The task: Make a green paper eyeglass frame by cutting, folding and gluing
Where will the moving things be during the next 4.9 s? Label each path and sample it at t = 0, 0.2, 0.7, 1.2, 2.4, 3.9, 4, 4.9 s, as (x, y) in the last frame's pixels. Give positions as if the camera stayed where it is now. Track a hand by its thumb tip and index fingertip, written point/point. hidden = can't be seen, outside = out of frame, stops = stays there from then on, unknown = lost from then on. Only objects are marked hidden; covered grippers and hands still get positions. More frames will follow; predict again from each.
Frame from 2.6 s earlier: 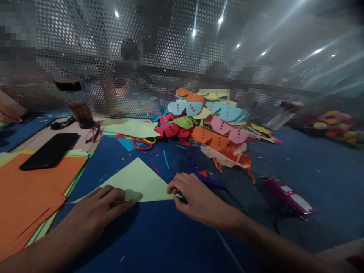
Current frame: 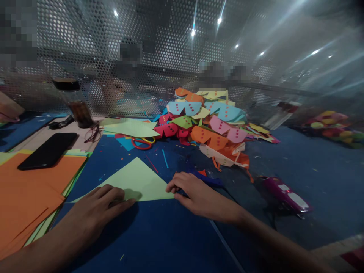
left hand: (115, 203)/(136, 202) (115, 203)/(136, 202) (114, 202)/(136, 201) (113, 203)/(136, 202) (125, 194)/(121, 201) (106, 195)/(103, 202) (104, 196)/(101, 203) (97, 196)/(92, 204)
right hand: (177, 193)/(169, 194) (176, 193)/(169, 194) (175, 192)/(169, 195) (178, 192)/(169, 194) (157, 195)/(158, 196) stops

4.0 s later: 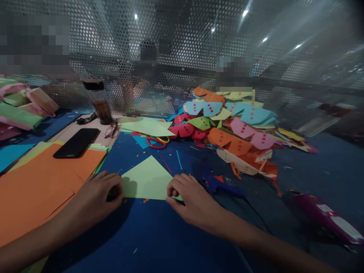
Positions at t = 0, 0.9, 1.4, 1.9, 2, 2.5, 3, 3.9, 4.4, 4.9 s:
left hand: (121, 190)/(118, 196) (114, 190)/(110, 196) (108, 190)/(103, 196) (104, 190)/(101, 196) (104, 191)/(101, 196) (105, 189)/(100, 196) (106, 188)/(100, 196) (106, 188)/(102, 193) (101, 190)/(101, 192) (95, 190)/(99, 192)

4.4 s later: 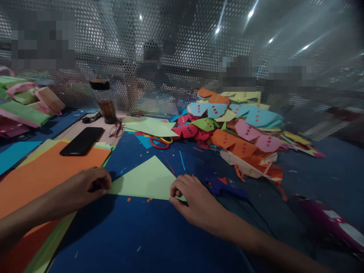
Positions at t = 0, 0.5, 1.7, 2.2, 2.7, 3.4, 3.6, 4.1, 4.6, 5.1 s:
left hand: (105, 188)/(105, 190) (100, 187)/(103, 190) (121, 192)/(126, 190) (125, 193)/(129, 193) (125, 193)/(127, 196) (128, 192)/(123, 197) (129, 190)/(123, 197) (132, 190)/(123, 197) (137, 192)/(130, 197) (139, 191)/(131, 196)

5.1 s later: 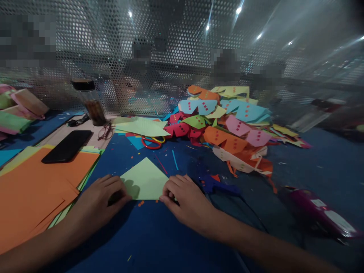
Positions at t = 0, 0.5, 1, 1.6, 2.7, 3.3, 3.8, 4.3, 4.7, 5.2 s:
left hand: (131, 194)/(122, 201) (131, 194)/(128, 198) (125, 197)/(138, 202) (134, 197)/(136, 201) (139, 194)/(134, 199) (132, 200)/(142, 203) (139, 208)/(147, 204) (142, 211)/(151, 202) (142, 214)/(153, 202) (141, 213)/(156, 202)
right hand: (162, 197)/(166, 199) (163, 195)/(167, 199) (164, 195)/(167, 199) (164, 195)/(167, 199) (163, 195)/(167, 199) (163, 195)/(167, 198) (163, 195)/(167, 198) (164, 196)/(169, 199) (166, 196)/(171, 199) (169, 199)/(174, 199)

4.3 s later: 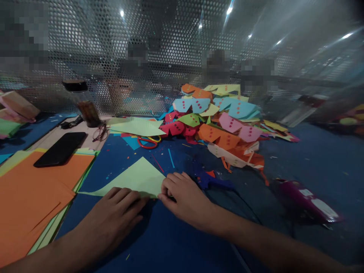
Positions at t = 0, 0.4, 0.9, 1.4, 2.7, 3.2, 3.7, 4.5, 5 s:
right hand: (161, 194)/(166, 197) (163, 194)/(168, 197) (166, 197)/(171, 197) (170, 197)/(175, 197) (176, 196)/(181, 197) (180, 196)/(183, 198) (181, 193)/(185, 198) (187, 191)/(191, 198) (189, 190)/(194, 195)

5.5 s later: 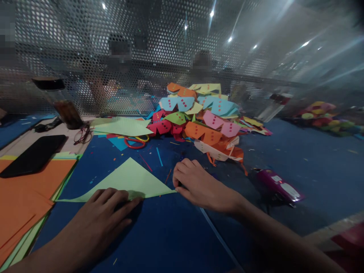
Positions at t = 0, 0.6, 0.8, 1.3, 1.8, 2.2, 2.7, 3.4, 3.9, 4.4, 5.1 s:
right hand: (179, 185)/(179, 189) (150, 193)/(151, 195) (147, 194)/(148, 194) (150, 192)/(151, 193) (158, 191)/(159, 193) (163, 190)/(163, 192) (166, 190)/(167, 192) (171, 189)/(170, 191) (173, 189)/(172, 191) (175, 188)/(174, 190) (177, 188)/(177, 190)

